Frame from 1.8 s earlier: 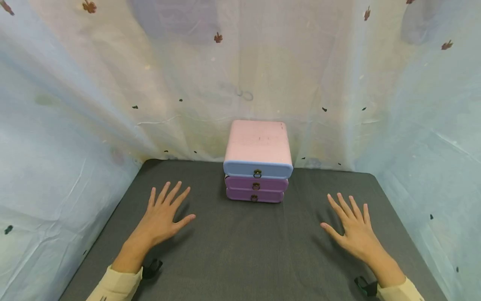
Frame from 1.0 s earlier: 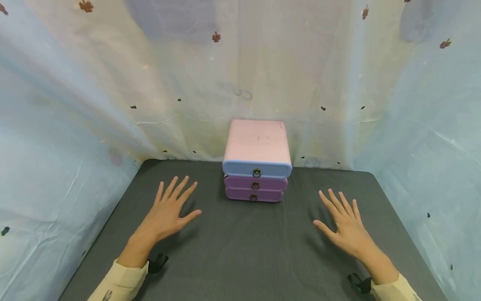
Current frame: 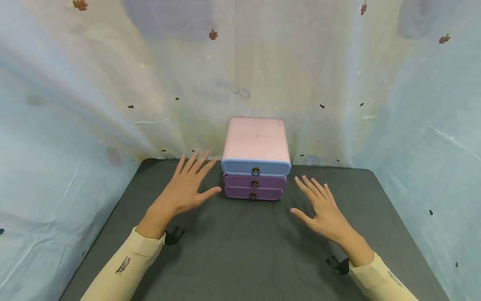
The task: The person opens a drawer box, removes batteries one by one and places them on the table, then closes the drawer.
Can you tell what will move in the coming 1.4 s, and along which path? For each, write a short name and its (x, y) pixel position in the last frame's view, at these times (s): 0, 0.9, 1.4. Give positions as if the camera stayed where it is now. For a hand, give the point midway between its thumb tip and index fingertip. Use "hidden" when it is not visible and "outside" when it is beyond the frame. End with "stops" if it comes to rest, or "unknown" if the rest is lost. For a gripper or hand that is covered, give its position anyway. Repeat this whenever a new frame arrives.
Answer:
left hand: (214, 174) (229, 154) (239, 144)
right hand: (291, 196) (274, 188) (265, 185)

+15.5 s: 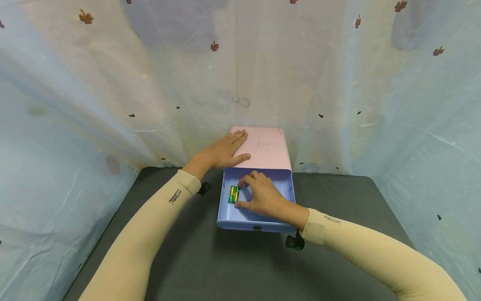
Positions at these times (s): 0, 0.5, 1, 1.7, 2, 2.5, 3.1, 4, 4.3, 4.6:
green and yellow battery: (237, 195) (240, 195) (249, 189) (269, 186) (282, 184) (303, 183) (305, 194) (303, 207) (302, 210) (301, 211)
right hand: (235, 199) (238, 197) (247, 192) (268, 190) (280, 188) (302, 186) (303, 196) (301, 209) stops

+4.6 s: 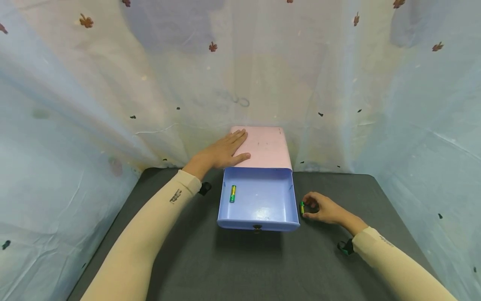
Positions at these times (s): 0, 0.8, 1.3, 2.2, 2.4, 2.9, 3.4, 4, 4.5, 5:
right hand: (301, 210) (300, 212) (301, 212) (304, 204) (305, 200) (307, 195) (299, 193) (272, 193) (254, 192) (244, 193)

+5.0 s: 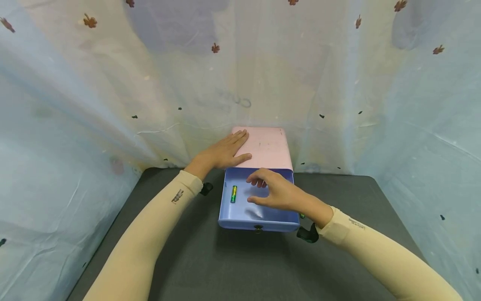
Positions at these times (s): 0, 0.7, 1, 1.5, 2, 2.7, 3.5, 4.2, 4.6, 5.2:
green and yellow battery: (234, 194) (234, 194) (234, 194) (234, 194) (234, 194) (233, 195) (235, 194) (253, 187) (271, 183) (295, 184)
right hand: (246, 193) (238, 196) (236, 197) (235, 195) (233, 195) (230, 198) (234, 197) (251, 190) (270, 186) (294, 187)

